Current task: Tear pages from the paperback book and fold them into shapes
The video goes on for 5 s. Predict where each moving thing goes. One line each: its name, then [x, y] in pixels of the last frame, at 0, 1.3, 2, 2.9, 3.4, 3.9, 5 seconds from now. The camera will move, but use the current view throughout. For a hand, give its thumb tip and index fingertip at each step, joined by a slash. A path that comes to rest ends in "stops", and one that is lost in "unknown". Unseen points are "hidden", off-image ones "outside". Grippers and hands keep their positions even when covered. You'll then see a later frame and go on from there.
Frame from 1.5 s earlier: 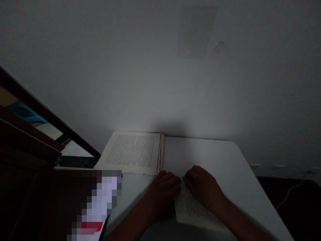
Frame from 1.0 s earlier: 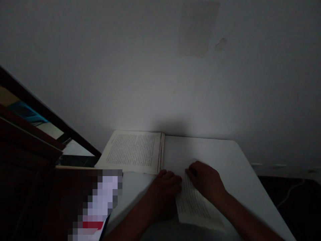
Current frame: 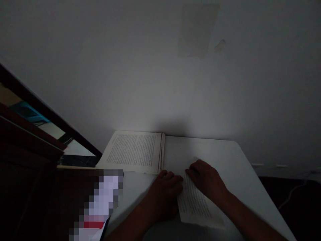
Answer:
loose printed book page: [197, 197] [196, 194] [197, 184] [196, 179] [196, 176] [195, 174] [193, 173]
left hand: [178, 200]/[182, 193] [179, 200]/[179, 195] [178, 194]/[180, 191] [178, 186]/[180, 188] [178, 183]/[178, 182] [179, 183]/[177, 184] [177, 183]/[175, 183]
right hand: [189, 170]/[191, 173] [189, 168]/[193, 165] [212, 185]/[202, 182] [208, 195]/[203, 190] [205, 187]/[203, 179] [207, 184]/[202, 180] [205, 182]/[206, 181]

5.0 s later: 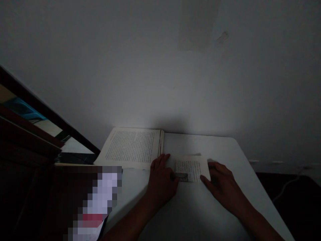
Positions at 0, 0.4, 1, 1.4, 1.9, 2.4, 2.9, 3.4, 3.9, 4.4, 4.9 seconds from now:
loose printed book page: [192, 169] [187, 168] [183, 166] [189, 169] [191, 169] [190, 170] [191, 169] [189, 171] [186, 179] [191, 178] [189, 173]
left hand: [176, 179]/[174, 179] [176, 179]/[174, 180] [176, 179]/[174, 179] [177, 180]/[175, 179] [176, 180]/[170, 178] [174, 180]/[168, 179] [174, 180]/[170, 178] [173, 180]/[171, 177] [176, 177]/[172, 172] [176, 180]/[179, 179] [174, 186]/[180, 181]
right hand: [203, 178]/[204, 177] [188, 178]/[193, 180] [182, 178]/[186, 180] [197, 179]/[199, 181] [205, 179]/[209, 183] [208, 180]/[212, 183] [202, 167]/[199, 157] [185, 161]/[179, 156] [196, 197]/[191, 199] [208, 212]/[188, 198] [196, 203]/[190, 199]

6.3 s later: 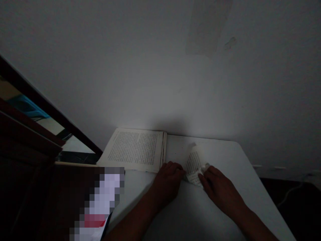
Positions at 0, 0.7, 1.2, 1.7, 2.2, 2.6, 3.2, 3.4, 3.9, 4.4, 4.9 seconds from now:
left hand: [179, 177]/[186, 174] [196, 198]/[197, 179] [198, 199]/[195, 177] [198, 199]/[194, 176] [199, 199]/[191, 175] [198, 198]/[190, 175] [198, 198]/[189, 174] [199, 198]/[190, 173] [197, 195]/[187, 173] [196, 196]/[190, 176] [196, 196]/[189, 175]
right hand: [200, 176]/[202, 182] [203, 171]/[205, 178] stops

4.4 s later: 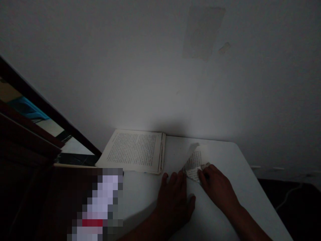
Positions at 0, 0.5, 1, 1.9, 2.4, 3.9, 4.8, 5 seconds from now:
loose printed book page: [196, 165] [196, 165] [196, 164] [196, 164] [196, 165] [197, 164] [198, 170] [199, 171]
right hand: [200, 171]/[202, 178] [200, 171]/[203, 179] [200, 171]/[202, 178] [199, 171]/[202, 178] [199, 172]/[202, 178] [196, 174]/[201, 177] [203, 184]/[209, 182] [207, 187]/[213, 185]

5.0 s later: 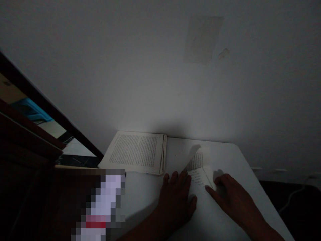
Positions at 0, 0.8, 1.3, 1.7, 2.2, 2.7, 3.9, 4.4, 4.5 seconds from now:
loose printed book page: [201, 171] [201, 185] [197, 189] [197, 190] [197, 190] [197, 186] [198, 184] stops
left hand: [195, 199]/[192, 178] [197, 197]/[193, 180] [184, 185]/[187, 179] [185, 186]/[191, 174] [187, 186]/[192, 179] [187, 185]/[192, 179] [189, 189]/[194, 180] [191, 190]/[194, 180] [190, 187]/[193, 177]
right hand: [209, 188]/[215, 185] [195, 168]/[188, 161] [193, 171]/[191, 170] [197, 177]/[190, 175] [197, 184]/[193, 171] [200, 186]/[193, 170] [198, 187]/[197, 174] [197, 185]/[195, 172] [196, 183]/[193, 170]

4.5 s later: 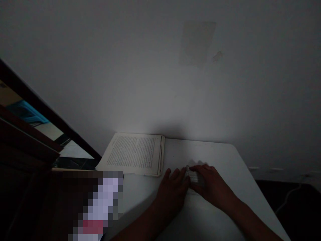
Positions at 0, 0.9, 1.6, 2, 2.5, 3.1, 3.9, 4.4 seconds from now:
left hand: [187, 188]/[190, 178] [185, 183]/[189, 171] [184, 183]/[187, 174] [181, 180]/[185, 174] [187, 173]/[186, 173] [188, 179]/[195, 169] [186, 178]/[190, 166] [186, 177]/[191, 166]
right hand: [193, 184]/[190, 171] [191, 179]/[189, 168] [193, 180]/[200, 177] [194, 178]/[191, 171] [190, 167]/[191, 169] [202, 175]/[203, 177] [191, 165]/[194, 167] [204, 176]/[205, 177]

